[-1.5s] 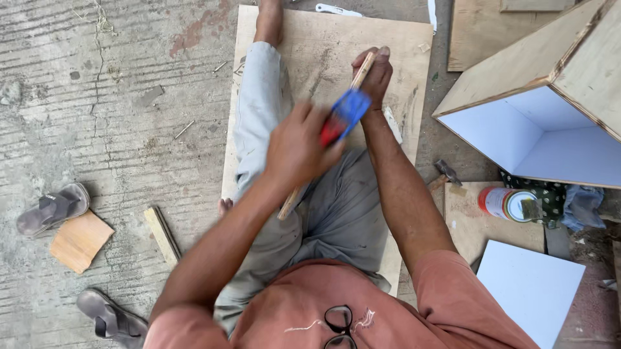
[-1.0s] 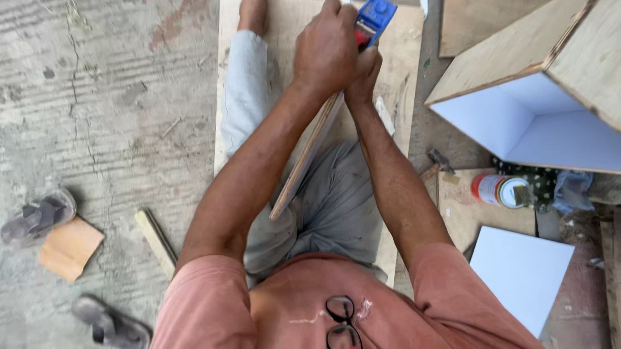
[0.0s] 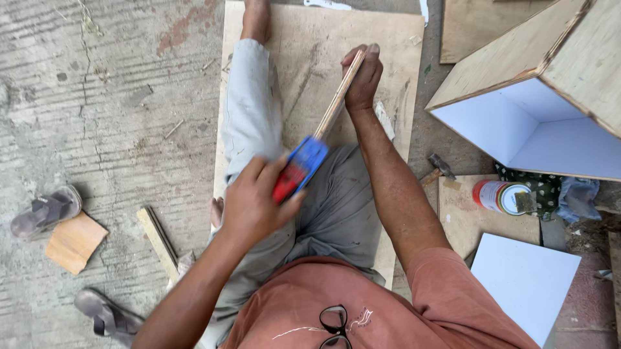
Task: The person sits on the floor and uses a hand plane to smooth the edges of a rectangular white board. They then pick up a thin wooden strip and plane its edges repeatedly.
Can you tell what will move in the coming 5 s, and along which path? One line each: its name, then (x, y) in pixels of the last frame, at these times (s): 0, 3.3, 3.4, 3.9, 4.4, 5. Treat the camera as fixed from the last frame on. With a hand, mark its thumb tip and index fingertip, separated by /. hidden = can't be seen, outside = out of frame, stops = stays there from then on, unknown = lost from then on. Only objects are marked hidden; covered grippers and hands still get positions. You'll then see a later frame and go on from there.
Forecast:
blue and red hand plane: (300, 168) (283, 190) (275, 202) (315, 123) (357, 35) (362, 20)
white-faced plywood board: (325, 128) hidden (317, 129) (309, 140) stops
left hand: (297, 193)/(284, 161) (284, 211)/(268, 177) (278, 221)/(260, 184) (314, 150)/(299, 116) (357, 65)/(337, 40) (357, 56)/(340, 29)

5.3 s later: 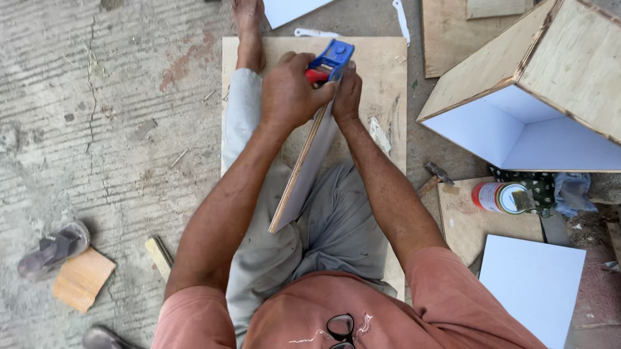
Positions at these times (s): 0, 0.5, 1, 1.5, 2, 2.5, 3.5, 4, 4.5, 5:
blue and red hand plane: (328, 64) (273, 228) (329, 102) (303, 163) (271, 224) (347, 80) (290, 193) (354, 41) (237, 155) (269, 173)
white-faced plywood board: (310, 153) (316, 153) (318, 146) (321, 138) (319, 150) (314, 160) (316, 145) (315, 152) (329, 155) (324, 149)
left hand: (328, 85)/(310, 62) (280, 251)/(258, 216) (338, 126)/(313, 98) (306, 186)/(288, 153) (278, 246)/(257, 211) (344, 101)/(325, 73) (290, 217)/(273, 183) (357, 47)/(342, 41) (243, 160)/(231, 144) (279, 194)/(256, 165)
right hand: (355, 63)/(330, 73) (361, 61)/(341, 66) (360, 62)/(340, 69) (356, 69)/(330, 83) (364, 67)/(337, 82) (356, 66)/(343, 71) (358, 70)/(332, 86) (355, 68)/(332, 79) (337, 148)/(340, 147) (338, 124)/(351, 113)

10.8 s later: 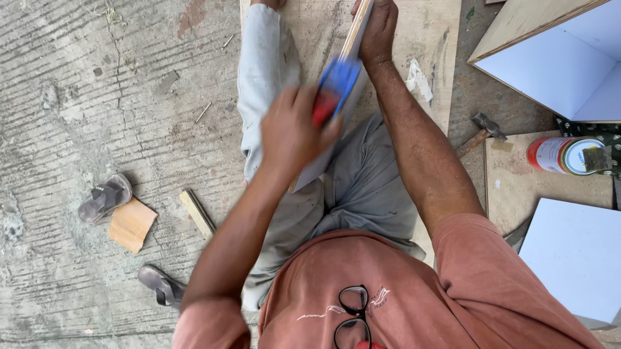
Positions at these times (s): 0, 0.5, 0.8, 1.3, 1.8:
blue and red hand plane: (333, 92) (286, 187) (319, 112) (301, 133) outside
white-faced plywood board: (349, 68) (335, 99) (342, 84) (334, 98) (336, 107)
left hand: (337, 117)/(315, 81) (295, 204)/(271, 167) (324, 133)/(301, 96) (306, 156)/(284, 120) outside
right hand: outside/(359, 7) outside/(355, 15) (380, 6)/(354, 19) (378, 2)/(351, 22) outside/(358, 21)

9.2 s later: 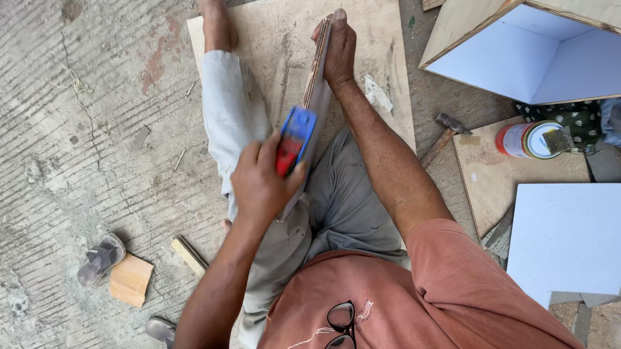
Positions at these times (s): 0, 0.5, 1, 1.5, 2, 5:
blue and red hand plane: (294, 141) (290, 132) (299, 83) (305, 53) outside (278, 182)
white-faced plywood board: (312, 111) (307, 121) (303, 136) (305, 135) (307, 126) hidden
left hand: (301, 163)/(277, 132) (298, 154)/(274, 124) (308, 104)/(284, 72) (310, 80)/(285, 53) (316, 13)/outside (287, 206)/(256, 177)
right hand: (347, 10)/(320, 34) (332, 9)/(309, 29) (333, 6)/(314, 33) (333, 7)/(313, 27) (334, 2)/(315, 21) unknown

